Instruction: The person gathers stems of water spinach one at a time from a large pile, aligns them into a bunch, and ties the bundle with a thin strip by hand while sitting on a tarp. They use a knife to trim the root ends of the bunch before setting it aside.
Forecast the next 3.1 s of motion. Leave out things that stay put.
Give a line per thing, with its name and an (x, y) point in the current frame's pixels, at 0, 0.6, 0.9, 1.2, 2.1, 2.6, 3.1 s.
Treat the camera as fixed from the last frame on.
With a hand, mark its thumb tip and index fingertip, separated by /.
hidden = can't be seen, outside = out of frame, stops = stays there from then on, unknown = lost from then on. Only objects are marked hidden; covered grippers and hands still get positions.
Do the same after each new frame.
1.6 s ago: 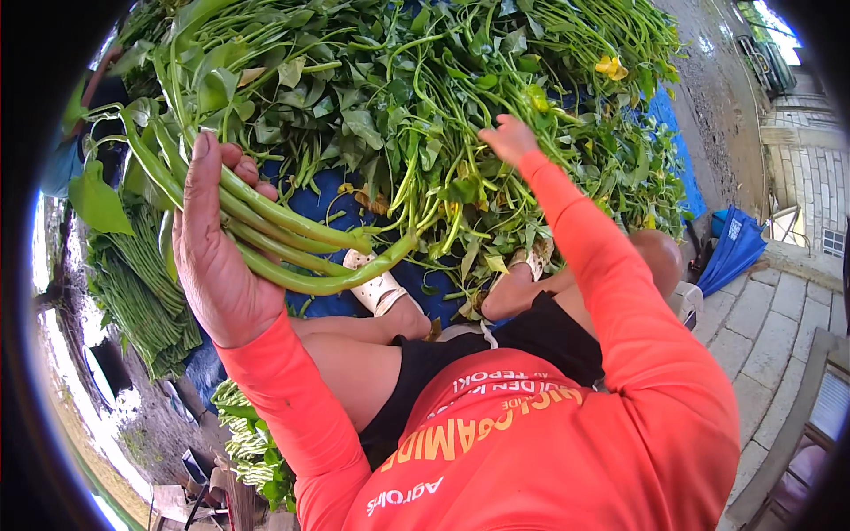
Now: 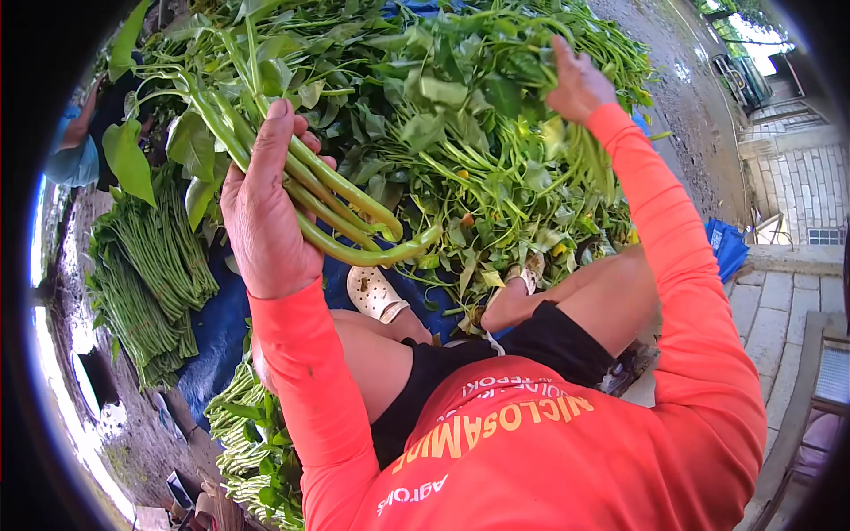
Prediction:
bunch of water spinach stems: (232, 133) (268, 127) (286, 110) (297, 105) (369, 107) (445, 123) (524, 134)
loose clump of leafy water spinach: (511, 82) (459, 154) stops
single water spinach stem: hidden hidden (481, 112) (490, 102) (560, 105) (487, 126) hidden
left hand: (274, 106)/(290, 118) (306, 108)/(317, 121) (318, 100)/(328, 113) (331, 101)/(338, 119) (426, 143)/(412, 151) (477, 173)/(470, 174) (510, 234)/(508, 213)
right hand: (559, 91)/(559, 37) (533, 163)/(537, 166) (503, 142)/(504, 144) (498, 120)/(500, 127) (550, 192)/(543, 170) (489, 235)/(479, 213) (531, 188)/(512, 162)

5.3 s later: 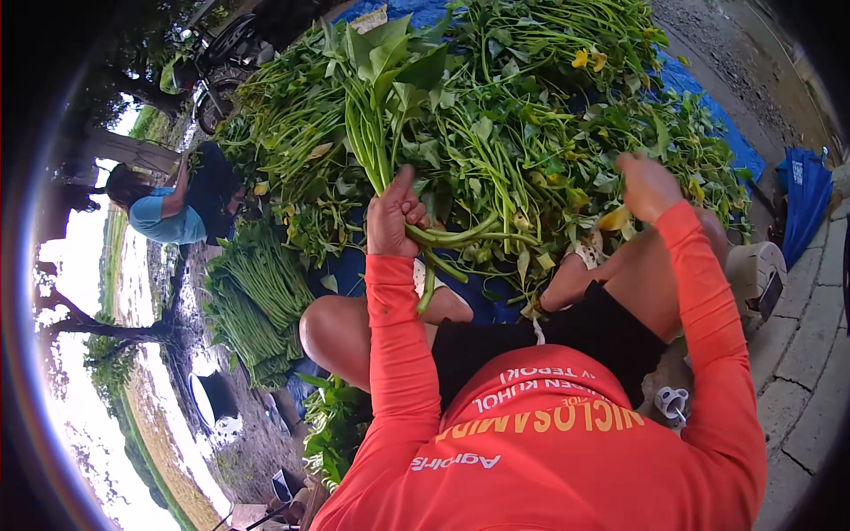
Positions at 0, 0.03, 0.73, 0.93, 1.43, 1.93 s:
bunch of water spinach stems: (379, 153) (382, 153) (438, 150) (427, 157) (363, 203) (364, 199)
left hand: (401, 166)/(398, 188) (404, 167)/(401, 189) (460, 194)/(454, 198) (450, 203)/(447, 213) (384, 211)/(385, 224) (389, 209)/(395, 222)
right hand: (616, 190)/(611, 174) (619, 180)/(615, 163) (454, 139)/(457, 148) (435, 149)/(436, 161) (514, 185)/(516, 186) (481, 172)/(478, 165)

